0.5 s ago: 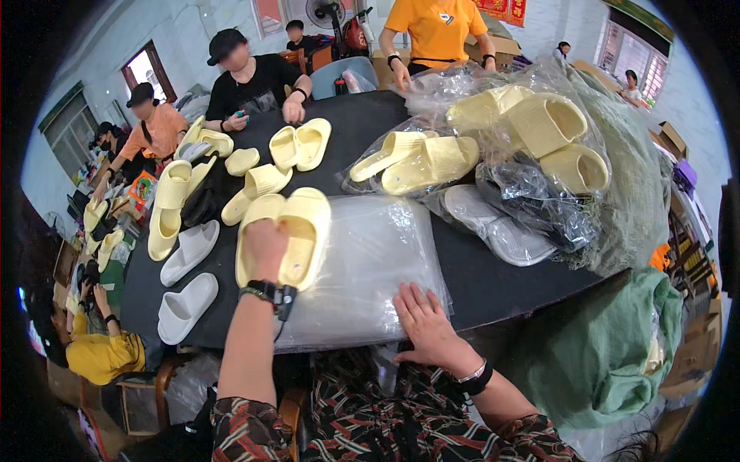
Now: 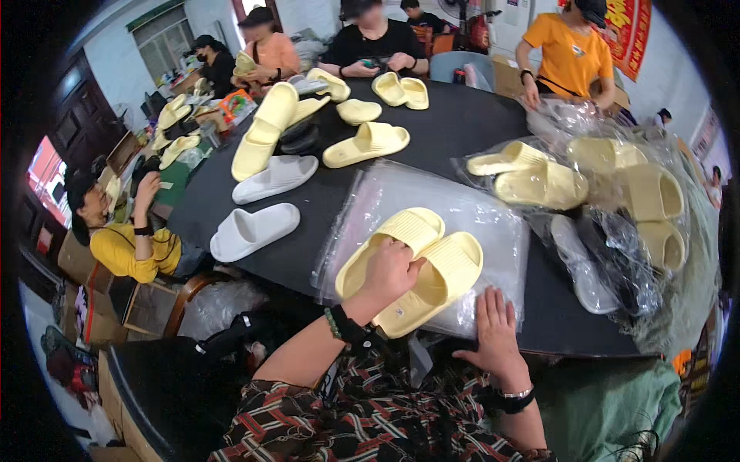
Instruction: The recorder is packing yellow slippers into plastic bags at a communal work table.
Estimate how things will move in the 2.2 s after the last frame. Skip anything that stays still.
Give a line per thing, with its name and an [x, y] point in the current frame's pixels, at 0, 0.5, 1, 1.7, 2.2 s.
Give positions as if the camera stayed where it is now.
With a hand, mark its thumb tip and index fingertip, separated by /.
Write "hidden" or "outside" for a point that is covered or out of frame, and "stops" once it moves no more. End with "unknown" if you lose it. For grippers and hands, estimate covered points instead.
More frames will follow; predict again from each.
pair of yellow slippers: [412, 270] [245, 164] [233, 191] stops
clear plastic bag with yellow slippers: [526, 177] [526, 177] [526, 177] [522, 167] [428, 117]
left hand: [420, 262]/[408, 261] [236, 161]/[225, 161] [424, 152]/[415, 136] [479, 113]/[473, 115] [424, 13]/[418, 8]

